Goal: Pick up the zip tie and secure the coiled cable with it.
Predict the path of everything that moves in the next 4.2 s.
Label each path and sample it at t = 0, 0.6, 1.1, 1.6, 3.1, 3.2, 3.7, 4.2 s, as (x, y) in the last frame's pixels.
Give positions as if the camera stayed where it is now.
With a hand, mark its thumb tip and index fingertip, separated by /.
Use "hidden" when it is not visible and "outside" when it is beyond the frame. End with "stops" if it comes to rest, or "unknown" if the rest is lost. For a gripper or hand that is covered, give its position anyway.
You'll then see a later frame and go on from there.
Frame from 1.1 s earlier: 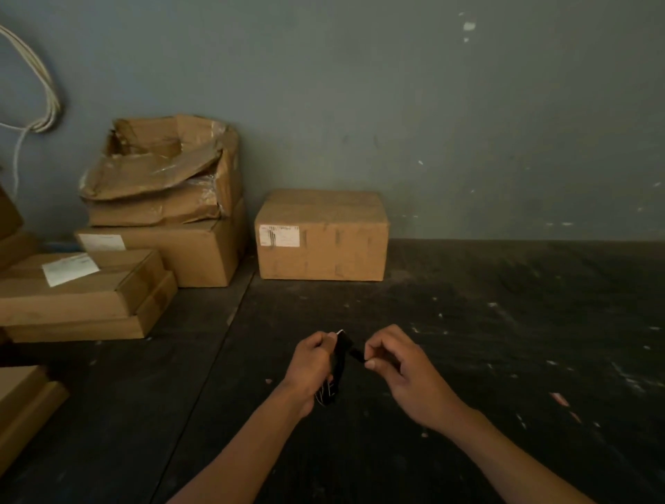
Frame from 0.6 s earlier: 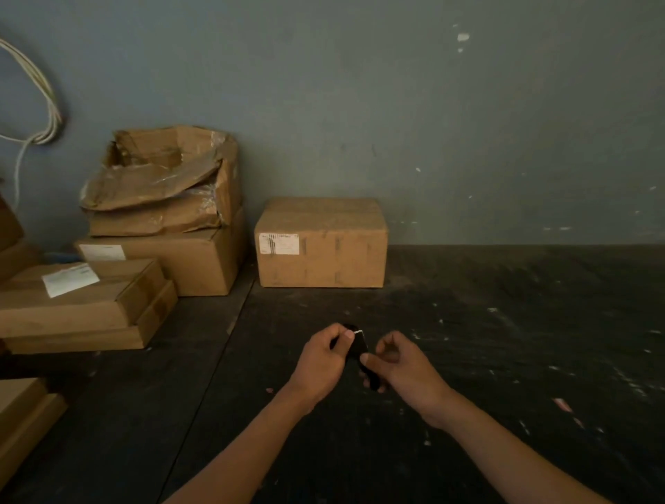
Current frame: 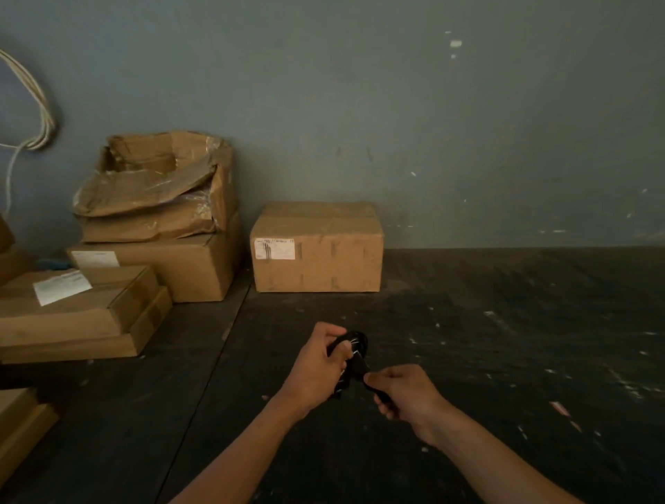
coiled black cable: (352, 362) (362, 384) (355, 381) (352, 403) (373, 355) (373, 353) (369, 405) (364, 439)
left hand: (346, 341)/(346, 326) (360, 366)/(370, 354) (354, 373)/(339, 346) (361, 396)/(350, 363) (356, 382)/(351, 361) (352, 375)/(343, 343) (342, 415)/(345, 382) (335, 436)/(342, 414)
right hand: (365, 376)/(362, 385) (370, 374)/(357, 372) (369, 373)/(363, 365) (366, 381)/(358, 373) (409, 343)/(401, 331) (410, 346)/(399, 328) (401, 402)/(388, 392) (394, 434)/(385, 425)

